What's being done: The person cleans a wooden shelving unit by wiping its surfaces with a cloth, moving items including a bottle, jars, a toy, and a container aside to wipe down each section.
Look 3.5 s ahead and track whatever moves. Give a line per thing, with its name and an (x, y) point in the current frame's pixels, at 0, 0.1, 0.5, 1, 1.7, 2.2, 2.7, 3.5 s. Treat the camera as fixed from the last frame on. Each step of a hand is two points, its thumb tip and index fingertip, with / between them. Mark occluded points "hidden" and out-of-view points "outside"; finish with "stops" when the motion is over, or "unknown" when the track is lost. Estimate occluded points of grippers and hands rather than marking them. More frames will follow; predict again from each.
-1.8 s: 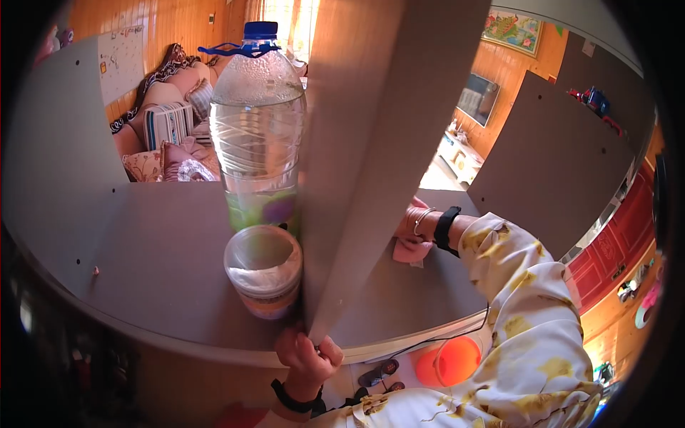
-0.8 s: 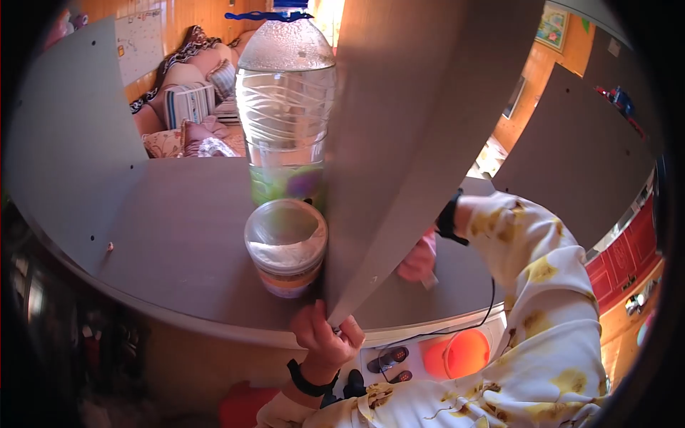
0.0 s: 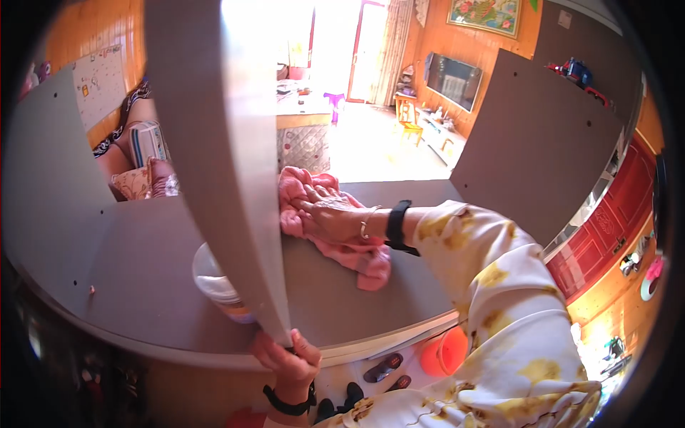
pink cloth: (326, 223) (341, 209) (440, 199) (488, 278) (427, 198) (338, 280) (496, 291) (497, 296)
left hand: (297, 336)/(266, 330) (292, 337)/(264, 333) (286, 338)/(259, 334) (289, 335)/(261, 329) (290, 339)/(262, 335) (303, 357)/(265, 322) (297, 320)/(266, 309) (275, 318)/(251, 309)
right hand: (303, 221)/(299, 202) (321, 203)/(321, 186) (435, 189)/(442, 184) (485, 282)/(492, 273) (407, 186)/(411, 182) (311, 287)/(307, 278) (494, 300)/(497, 285) (475, 307)/(497, 286)

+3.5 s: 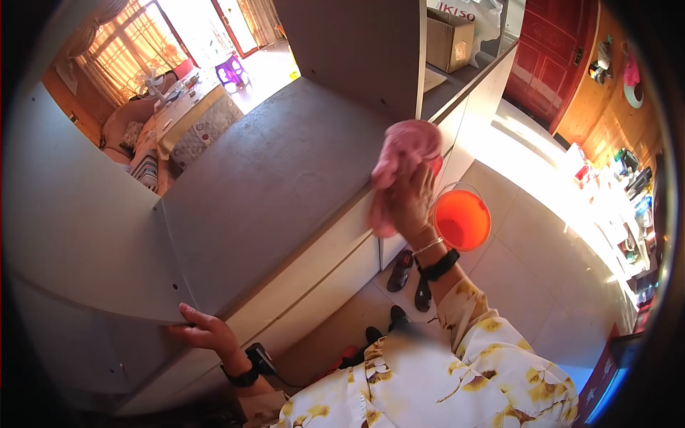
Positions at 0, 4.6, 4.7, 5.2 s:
pink cloth: (404, 166) hidden (480, 118) (422, 204)

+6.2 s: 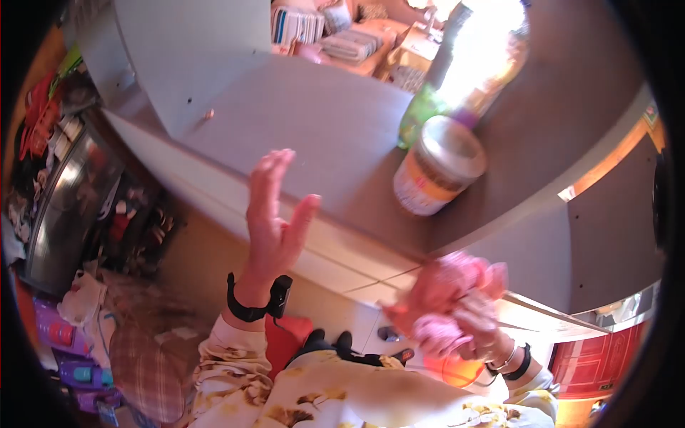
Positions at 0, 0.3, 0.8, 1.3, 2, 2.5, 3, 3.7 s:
pink cloth: (447, 300) (452, 339) (502, 316) (554, 296) (536, 337) (452, 340) (381, 313) (375, 281)
plastic jar with orange label: (438, 166) (438, 166) (447, 171) (500, 285) (536, 220) stops
left hand: (317, 199)/(291, 155) (408, 224)/(394, 141) (455, 203)/(428, 129) (499, 311)/(468, 209) (535, 245)/(517, 189) (431, 378)/(435, 369) (400, 330)/(388, 299) (408, 289)/(411, 289)
right hand: (449, 334)/(447, 311) (468, 344)/(463, 331) (532, 312)/(523, 308) (564, 298)/(558, 292) (549, 350)/(547, 341) (472, 343)/(462, 335) (412, 329)/(404, 314) (506, 298)/(518, 279)

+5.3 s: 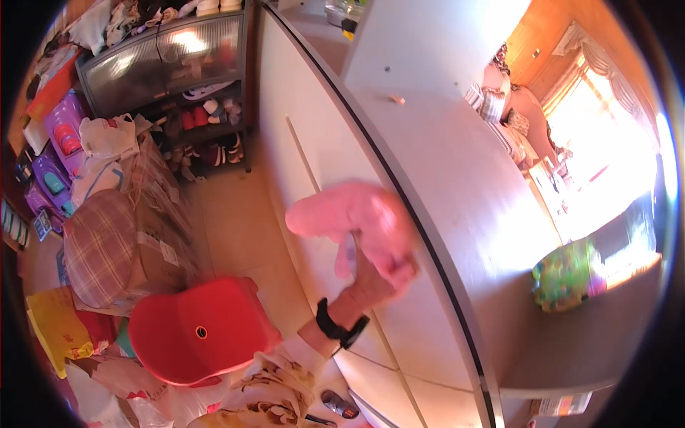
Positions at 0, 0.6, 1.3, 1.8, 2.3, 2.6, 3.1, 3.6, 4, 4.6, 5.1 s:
pink cloth: (355, 219) (347, 203) (337, 185) (373, 299) (408, 216) (489, 299) (450, 212) (437, 210) (432, 208) stops
plastic jar with orange label: (562, 404) (562, 404) (562, 404) (562, 404) (562, 404) (574, 386) (581, 407) stops
large clear bottle with blue cap: (599, 257) (599, 257) (599, 257) (599, 257) (599, 257) (599, 257) (599, 257) (606, 248) (604, 248) (618, 233) (642, 242)

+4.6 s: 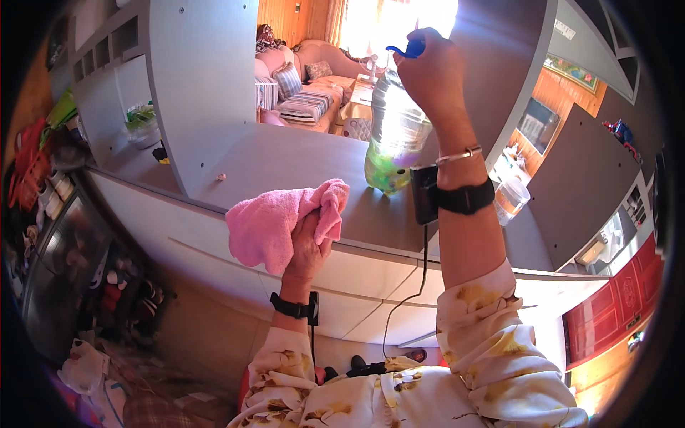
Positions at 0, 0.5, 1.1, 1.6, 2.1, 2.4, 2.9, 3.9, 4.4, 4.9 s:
pink cloth: (283, 223) (282, 222) (284, 222) (292, 218) (296, 217) (298, 218) (290, 225) (201, 395) (227, 327) (339, 234)
large clear bottle with blue cap: (398, 123) (402, 126) (446, 188) (566, 221) (506, 169) (500, 162) (506, 163) stops
tiny pink trinket: (222, 178) (222, 178) (222, 178) (222, 178) (222, 178) (222, 178) (222, 178) (320, 225) (397, 259) hidden
left hand: (334, 220)/(329, 205) (332, 220)/(329, 202) (336, 223)/(326, 204) (339, 224)/(327, 206) (338, 223)/(327, 207) (337, 222)/(326, 207) (319, 239)/(308, 231) (177, 406)/(176, 390) (189, 348)/(193, 337) (367, 239)/(367, 236)
right hand: (403, 55)/(412, 39) (443, 17)/(437, 10) (520, 29)/(514, 17) (604, 74)/(597, 67) (552, 84)/(548, 73) (537, 82)/(534, 78) (549, 123)/(553, 104) (224, 190)/(221, 188) (395, 261)/(397, 258) (442, 237)/(443, 229)

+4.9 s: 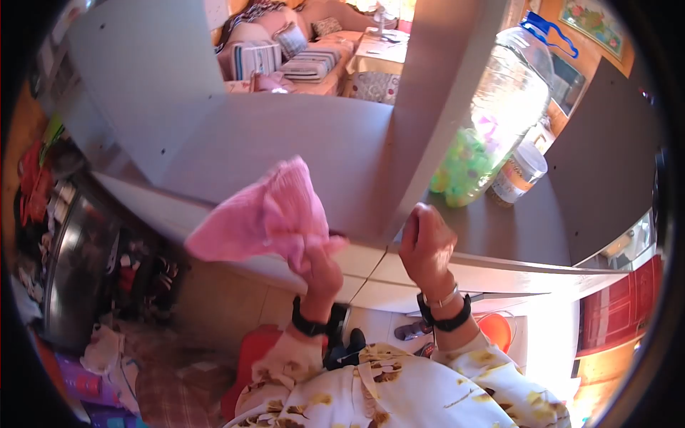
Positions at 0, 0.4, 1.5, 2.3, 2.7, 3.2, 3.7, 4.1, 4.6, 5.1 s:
pink cloth: (270, 218) (197, 258) (327, 196) (228, 146) (260, 175) (356, 136) (302, 103) (237, 105) (226, 112) (193, 203)
left hand: (303, 225)/(311, 218) (290, 237)/(296, 230) (375, 223)/(377, 207) (253, 153)/(246, 151) (298, 188)/(305, 172) (371, 154)/(383, 140) (315, 121)/(308, 132) (250, 107)/(239, 101) (245, 107)/(227, 103) (200, 202)/(192, 195)
right hand: (416, 219)/(416, 209) (450, 256)/(456, 248) (446, 234)/(446, 229) (455, 234)/(454, 225) (442, 240)/(445, 225) (446, 234)/(445, 224) (442, 236)/(445, 225) (438, 233)/(442, 213) (438, 227)/(449, 201) (444, 230)/(445, 219)

